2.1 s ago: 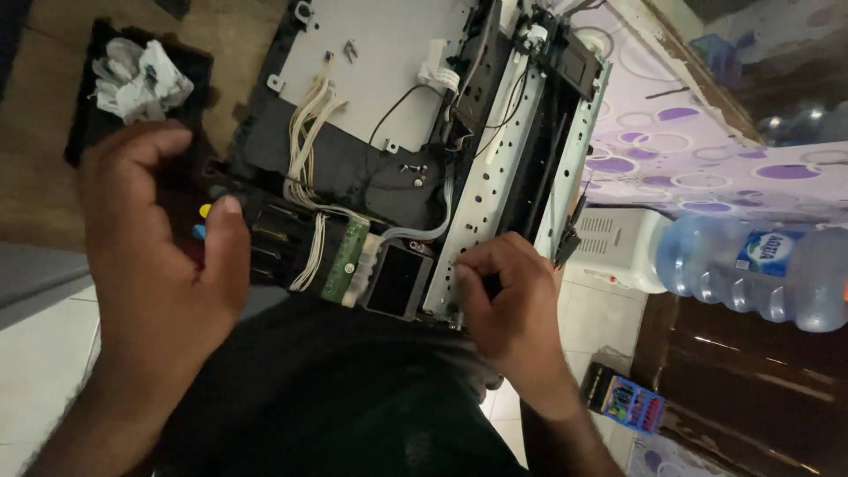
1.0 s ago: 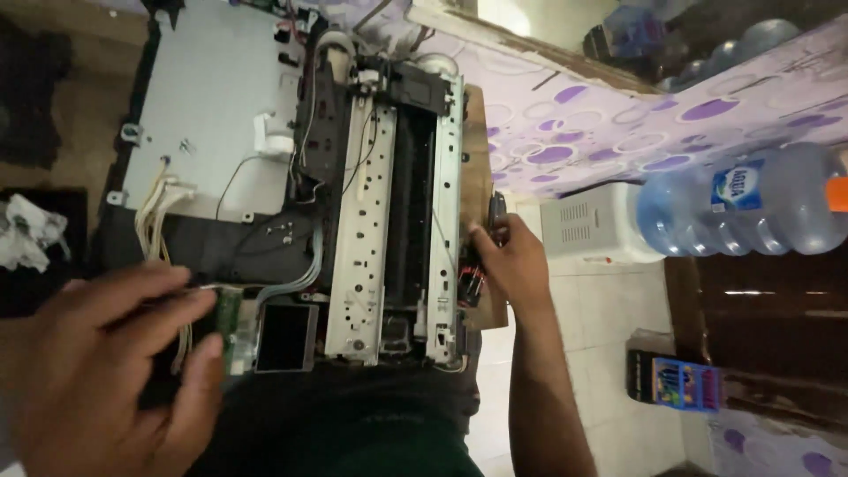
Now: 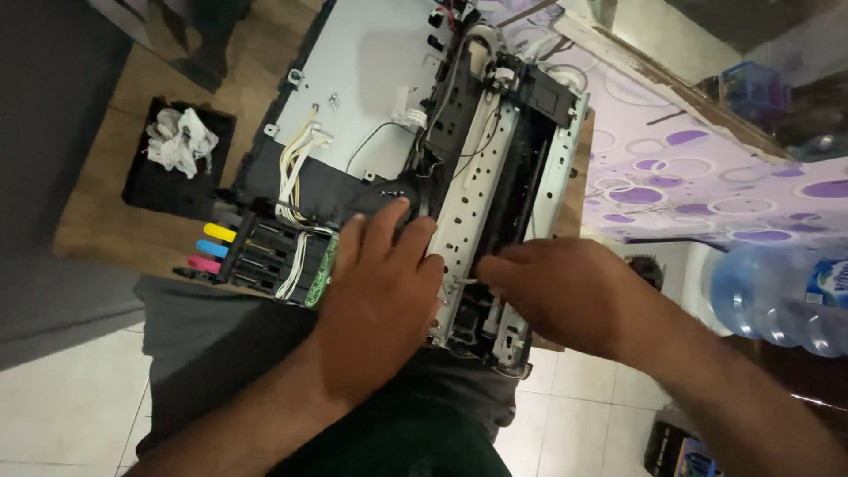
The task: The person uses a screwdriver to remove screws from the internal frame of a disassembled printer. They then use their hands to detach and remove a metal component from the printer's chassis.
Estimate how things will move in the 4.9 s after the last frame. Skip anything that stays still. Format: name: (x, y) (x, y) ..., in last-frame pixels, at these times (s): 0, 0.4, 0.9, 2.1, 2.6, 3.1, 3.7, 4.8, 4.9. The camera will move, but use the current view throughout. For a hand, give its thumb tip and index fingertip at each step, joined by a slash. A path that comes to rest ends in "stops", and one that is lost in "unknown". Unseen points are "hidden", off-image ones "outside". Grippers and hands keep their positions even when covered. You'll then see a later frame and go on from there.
black and red screwdriver: (603, 273) (598, 250) (594, 238) (581, 230) (568, 223) (579, 222) (603, 389) (560, 284) (561, 287)
left hand: (436, 301)/(433, 272) (429, 283)/(430, 274) (425, 280)/(431, 270) (411, 271)/(431, 271) (428, 281)/(436, 284) (438, 255)/(445, 270) (437, 253)/(441, 267) (439, 232)/(434, 253) (438, 245)/(434, 260)
right hand: (533, 301)/(510, 293) (528, 275)/(492, 279) (501, 273)/(493, 279) (493, 266)/(482, 270) (495, 262)/(477, 270) (516, 258)/(484, 271) (521, 320)/(487, 295) (436, 286)/(463, 288) (441, 284)/(464, 287)

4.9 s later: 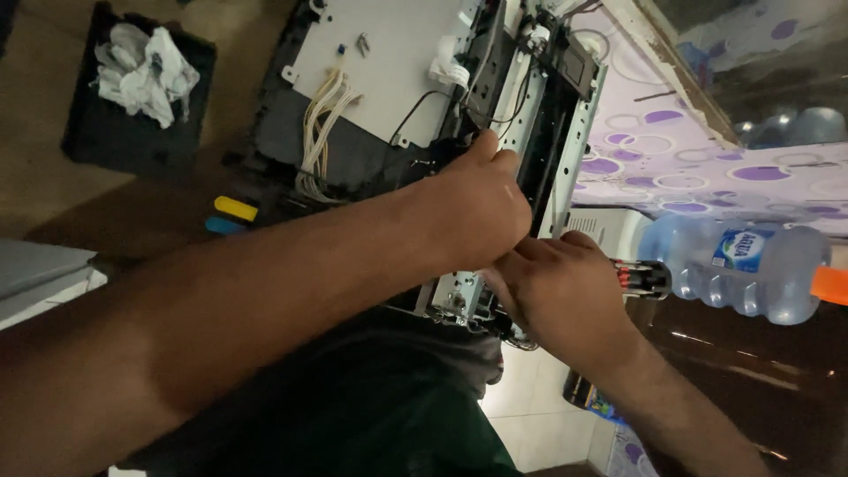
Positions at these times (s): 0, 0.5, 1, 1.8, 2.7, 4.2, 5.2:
black and red screwdriver: (616, 277) (611, 272) (601, 243) (604, 283) (597, 231) (583, 239) (651, 315)
left hand: (468, 223)/(469, 240) (489, 220)/(485, 227) (501, 217)/(495, 221) (493, 244)/(492, 231) (495, 221)/(492, 229) (499, 213)/(490, 225) (483, 259)/(478, 261)
right hand: (484, 267)/(505, 271) (483, 265)/(506, 268) (481, 260)/(505, 262) (489, 273)/(517, 283) (480, 255)/(505, 261) (469, 261)/(505, 272) (537, 286)/(557, 294)

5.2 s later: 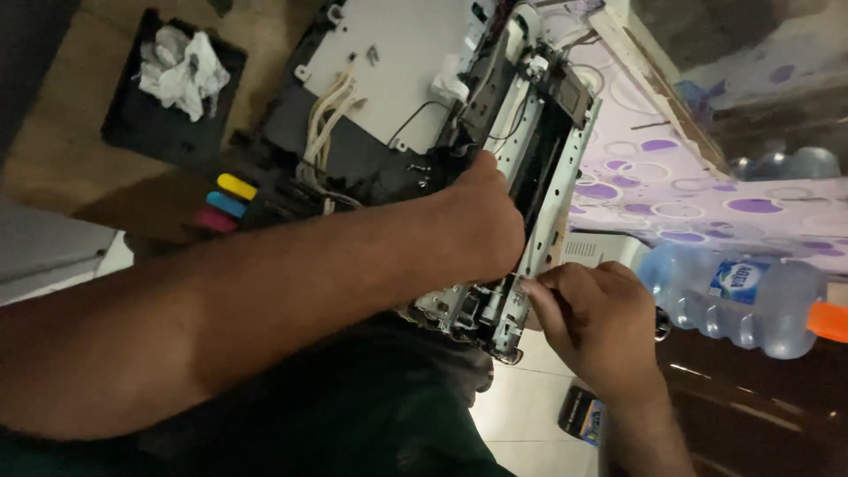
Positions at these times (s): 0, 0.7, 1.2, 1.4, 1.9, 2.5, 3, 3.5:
black and red screwdriver: (633, 318) (635, 344) (621, 369) (618, 377) (552, 411) (533, 360) (520, 349) (529, 345)
left hand: (475, 261)/(471, 264) (467, 205)/(472, 224) (465, 159)/(468, 180) (493, 175)/(483, 193) (164, 176)/(138, 87) (230, 264)/(220, 234) (229, 255)/(198, 235) (290, 277)/(260, 271)
right hand: (525, 286)/(544, 296) (603, 323)/(607, 342) (622, 329)/(617, 352) (674, 347)/(651, 354) (602, 360)/(586, 361) (482, 363)/(525, 335) (476, 356)/(520, 323) (487, 336)/(530, 326)

